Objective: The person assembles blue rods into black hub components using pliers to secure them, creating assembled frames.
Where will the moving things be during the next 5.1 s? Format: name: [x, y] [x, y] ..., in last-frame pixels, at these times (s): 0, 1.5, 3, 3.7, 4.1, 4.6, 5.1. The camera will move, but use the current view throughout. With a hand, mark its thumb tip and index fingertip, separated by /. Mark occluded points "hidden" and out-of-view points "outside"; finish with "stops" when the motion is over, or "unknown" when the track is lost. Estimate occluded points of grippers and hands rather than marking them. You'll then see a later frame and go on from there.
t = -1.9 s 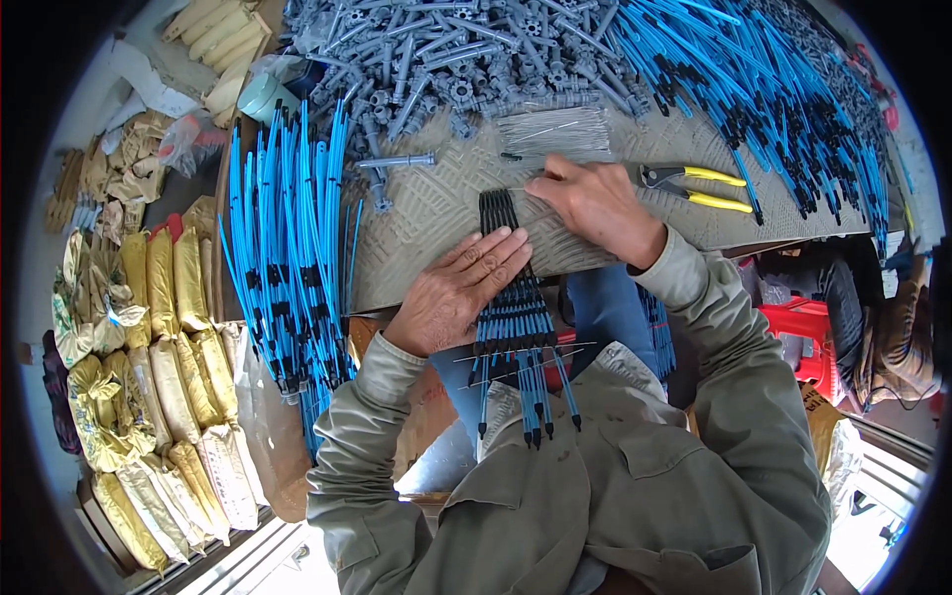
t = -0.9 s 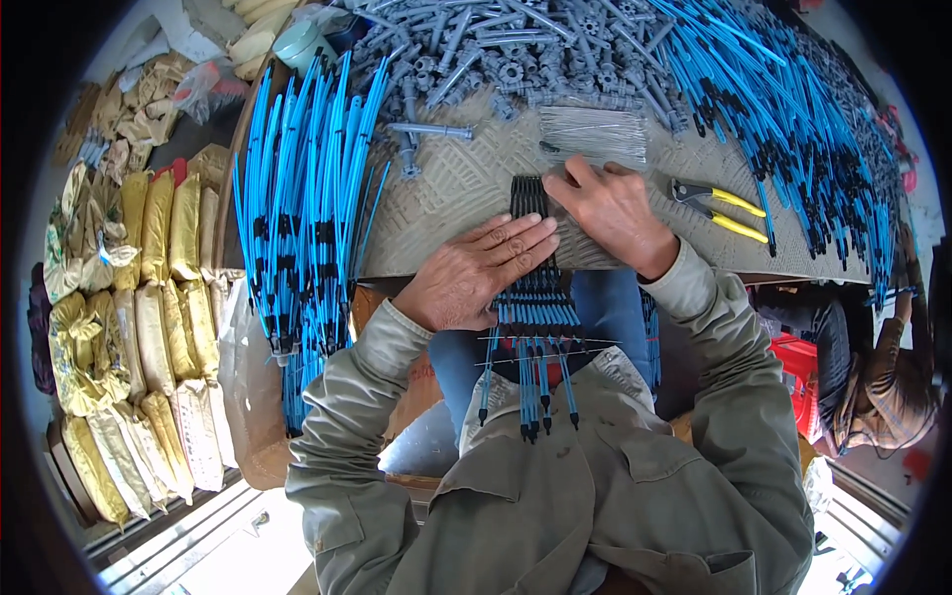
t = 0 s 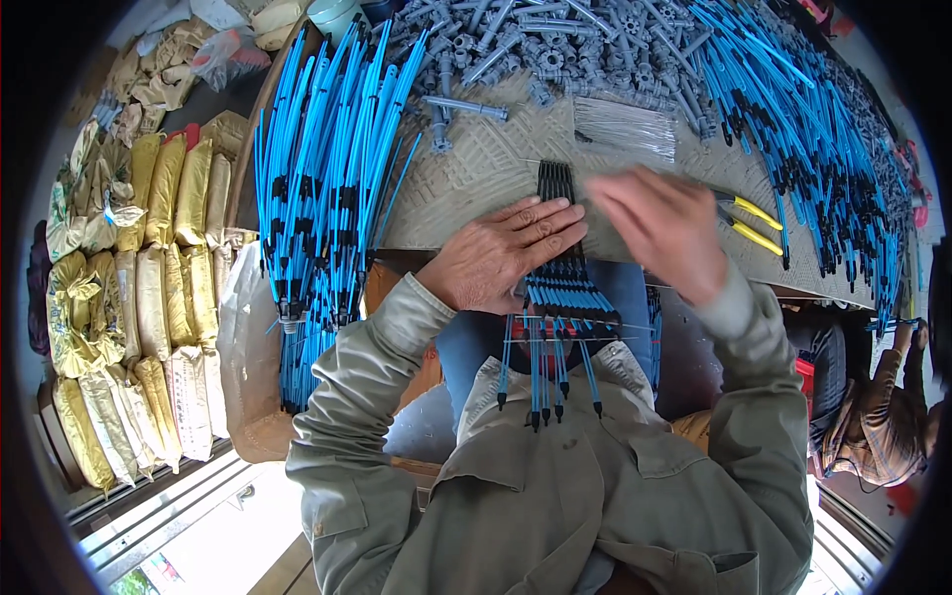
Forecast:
bundle of blue rods with black tips: [559, 295] [566, 281] [673, 341] [666, 355] [662, 337] [661, 343] [668, 347]
gray plastic hub: hidden hidden hidden [503, 113] [590, 254] [614, 267] [633, 275]
left hand: [521, 302]/[581, 232] [574, 291]/[578, 221] [542, 186]/[533, 168] [516, 125]/[511, 100] [562, 247]/[582, 225] [593, 253]/[610, 234] [631, 309]/[623, 251]
right hand: [608, 229]/[610, 216] [628, 291]/[662, 235] [664, 321]/[643, 300] [660, 334]/[641, 321] [649, 323]/[627, 306] [647, 331]/[627, 297] [652, 342]/[634, 311]

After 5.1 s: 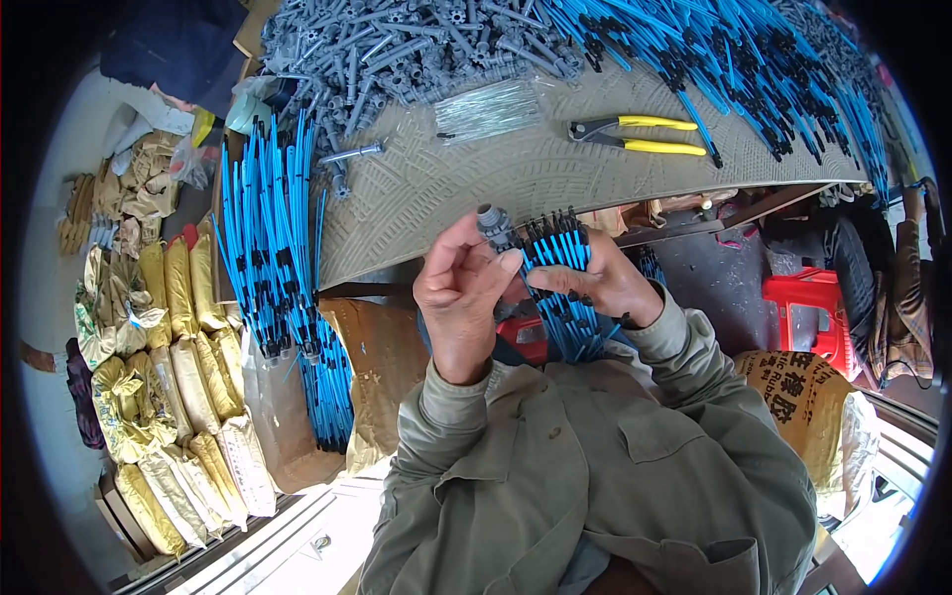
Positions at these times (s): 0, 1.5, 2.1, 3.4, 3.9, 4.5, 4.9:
bundle of blue rods with black tips: [565, 286] [562, 305] [556, 302] [552, 323] [546, 329] stops
gray plastic hub: [495, 228] [490, 242] [488, 257] [484, 312] [495, 316] [501, 320] [501, 336]
thin metal wire: hidden hidden hidden [543, 274] [539, 283] [546, 284] [542, 294]
left hand: [505, 259]/[478, 211] [500, 270]/[473, 230] [489, 282]/[472, 239] [476, 332]/[484, 274] [482, 335]/[501, 292] [481, 340]/[497, 295] [482, 345]/[507, 310]
right hand: [537, 285]/[516, 261] [527, 301]/[520, 275] [532, 293]/[522, 263] [532, 333]/[526, 298] [533, 327]/[519, 311] [532, 349]/[537, 309] [536, 366]/[528, 328]

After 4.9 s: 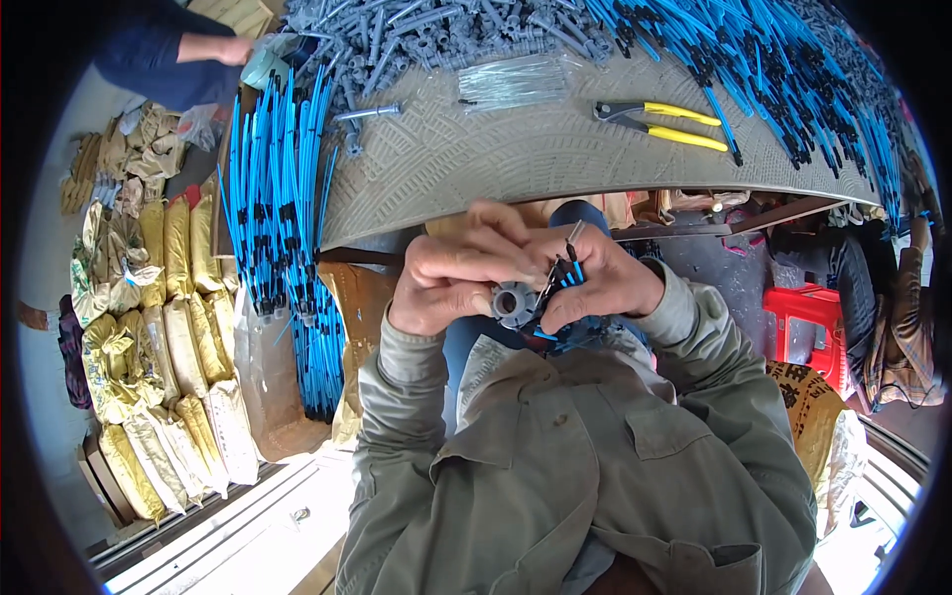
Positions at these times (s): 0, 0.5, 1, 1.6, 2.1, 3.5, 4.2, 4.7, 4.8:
bundle of blue rods with black tips: [564, 305] [600, 310] [613, 301] [544, 264] [551, 261] [543, 264] [528, 268] [527, 288] [526, 288]
gray plastic hub: [515, 303] [552, 310] [553, 277] [484, 234] [490, 232] [459, 245] [456, 279] [464, 286] [468, 289]
thin metal wire: [559, 265] [594, 269] [595, 287] [533, 248] hidden [483, 221] [493, 260] hidden hidden
left hand: [494, 311]/[523, 277] [576, 350]/[569, 281] [558, 318]/[554, 205] [499, 257]/[489, 214] [492, 249]/[488, 209] [467, 258]/[466, 220] [472, 294]/[470, 243] [480, 309]/[471, 250] [487, 310]/[475, 253]
right hand: [547, 340]/[541, 300] [572, 343]/[564, 305] [553, 337]/[597, 296] [515, 284]/[540, 259] [533, 257]/[528, 235] [532, 253]/[501, 216] [537, 293]/[522, 262] [535, 279]/[521, 270] [537, 283]/[522, 275]

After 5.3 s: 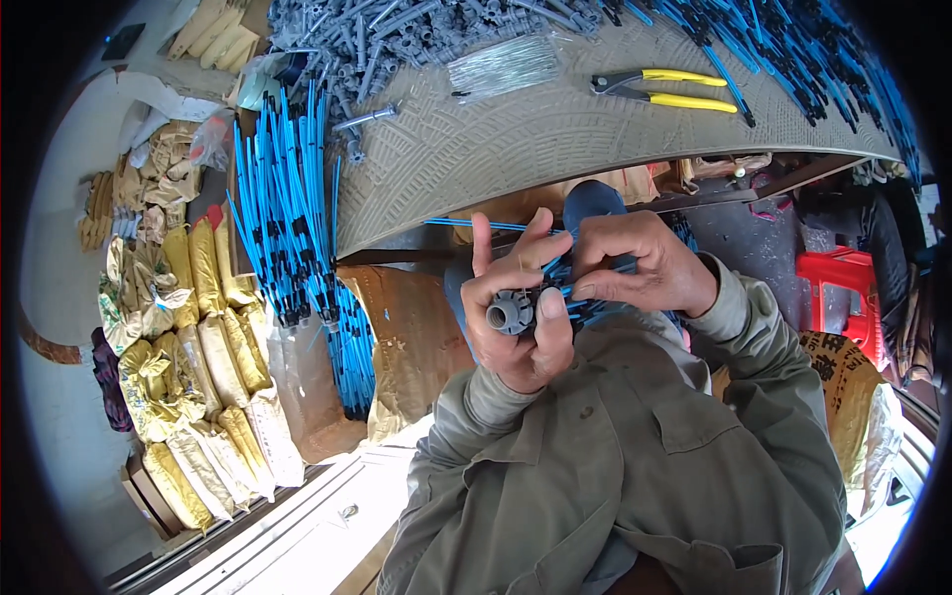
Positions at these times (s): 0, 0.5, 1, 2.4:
bundle of blue rods with black tips: [565, 290] [566, 303] [523, 338] [463, 415]
gray plastic hub: [507, 312] [487, 347] [475, 379] [388, 457]
thin metal wire: hidden [500, 316] [494, 350] [405, 417]
left hand: [557, 286]/[521, 270] [541, 318]/[498, 310] [521, 354]/[481, 353] [440, 415]/[406, 425]
right hand: [580, 295]/[584, 282] [570, 287]/[569, 273] [556, 320]/[546, 315] [556, 179]/[544, 156]

